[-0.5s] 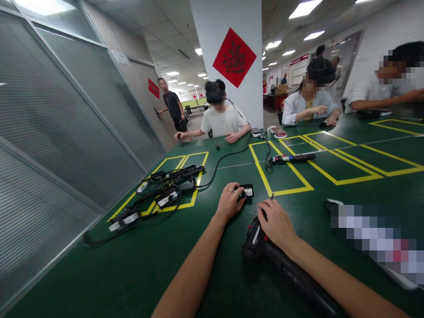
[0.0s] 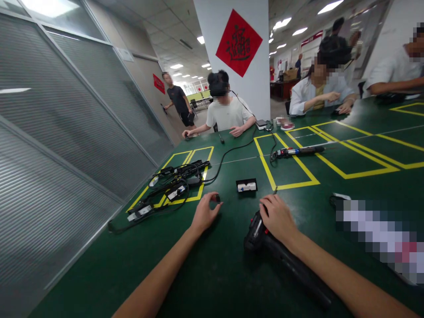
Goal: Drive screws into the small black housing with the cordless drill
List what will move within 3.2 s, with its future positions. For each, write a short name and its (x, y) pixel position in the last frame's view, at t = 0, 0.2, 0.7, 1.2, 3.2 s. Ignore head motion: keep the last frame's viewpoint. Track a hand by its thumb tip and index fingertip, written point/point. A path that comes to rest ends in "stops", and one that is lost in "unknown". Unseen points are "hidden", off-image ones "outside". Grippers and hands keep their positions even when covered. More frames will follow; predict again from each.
small black clip: (217, 200) (171, 218) (149, 236) (154, 238) hidden
left hand: (220, 203)/(218, 195) (178, 221)/(176, 214) (152, 235)/(153, 232) (202, 216)/(200, 205) (138, 240)/(117, 225)
right hand: (260, 206)/(259, 202) (258, 207)/(258, 202) (258, 207)/(257, 200) (247, 187)/(246, 181) (245, 190)/(243, 182)

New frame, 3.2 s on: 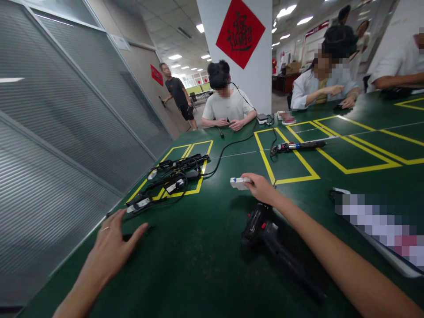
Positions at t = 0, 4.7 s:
small black housing with white insert: (241, 183) (129, 244)
left hand: (136, 231)/(115, 216) (119, 240)/(123, 242)
right hand: (244, 184)/(242, 176) (163, 229)/(165, 221)

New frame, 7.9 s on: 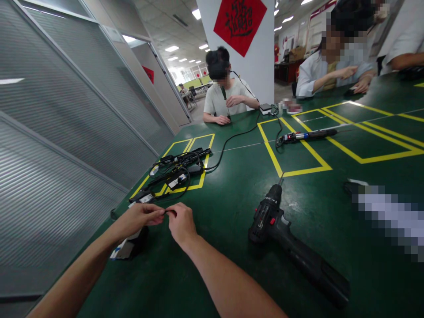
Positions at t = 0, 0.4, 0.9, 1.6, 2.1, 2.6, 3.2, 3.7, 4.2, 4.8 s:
small black housing with white insert: (129, 244) (129, 244) (129, 244) (128, 243) (129, 241) (128, 242) (129, 243) (130, 242) (130, 242) (148, 236)
small black clip: (165, 213) (142, 228) (127, 241) (122, 243) hidden hidden hidden hidden hidden hidden
left hand: (164, 213)/(167, 214) (138, 230)/(141, 227) (111, 244)/(118, 232) (118, 243)/(125, 239) (121, 243)/(125, 239) (121, 243)/(124, 241) (122, 245)/(126, 242) (123, 244)/(127, 240) (124, 245)/(127, 238) (145, 235)/(150, 229)
right hand: (163, 214)/(165, 206) (141, 227)/(144, 222) (126, 243)/(130, 238) (123, 244)/(127, 236) (126, 239)/(132, 230) (122, 243)/(127, 234) (122, 245)/(128, 237) (125, 243)/(131, 235) (133, 238)/(141, 230) (151, 228)/(157, 221)

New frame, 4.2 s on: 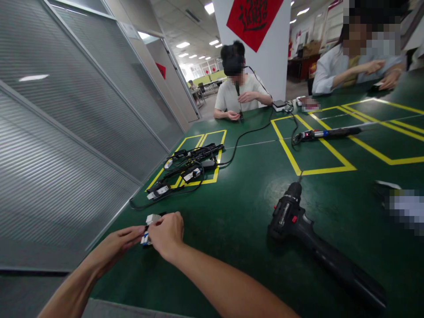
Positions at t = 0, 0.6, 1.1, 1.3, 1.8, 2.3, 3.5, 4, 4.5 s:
black cordless drill: (291, 218) (291, 218) (291, 218) (291, 218) (290, 218) (290, 218) hidden hidden outside
small black housing with white insert: (151, 229) (167, 225) (242, 183) (255, 184) (269, 177) stops
left hand: (145, 231)/(147, 225) (164, 224)/(169, 218) (238, 180)/(240, 179) (255, 178)/(255, 175) (271, 179)/(269, 175) (271, 181)/(268, 171) (270, 181)/(267, 168) stops
right hand: (154, 225)/(160, 219) (170, 217)/(175, 211) (235, 189)/(240, 181) (283, 200)/(280, 187) (309, 244)/(306, 219) (300, 238)/(299, 205) unknown

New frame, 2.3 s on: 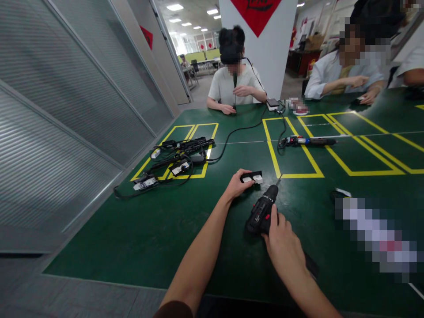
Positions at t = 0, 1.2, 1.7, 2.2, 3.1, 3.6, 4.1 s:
black cordless drill: (265, 216) hidden hidden (352, 268) (336, 242) (317, 236) (302, 225)

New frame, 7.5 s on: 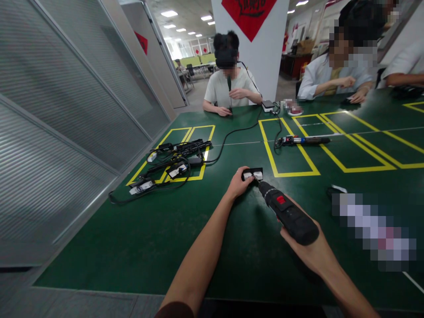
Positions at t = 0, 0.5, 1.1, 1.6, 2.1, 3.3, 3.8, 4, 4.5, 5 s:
black cordless drill: (288, 215) (285, 214) (284, 216) (281, 217) (287, 213) (292, 214) (291, 212) (292, 211) (293, 210) (297, 210)

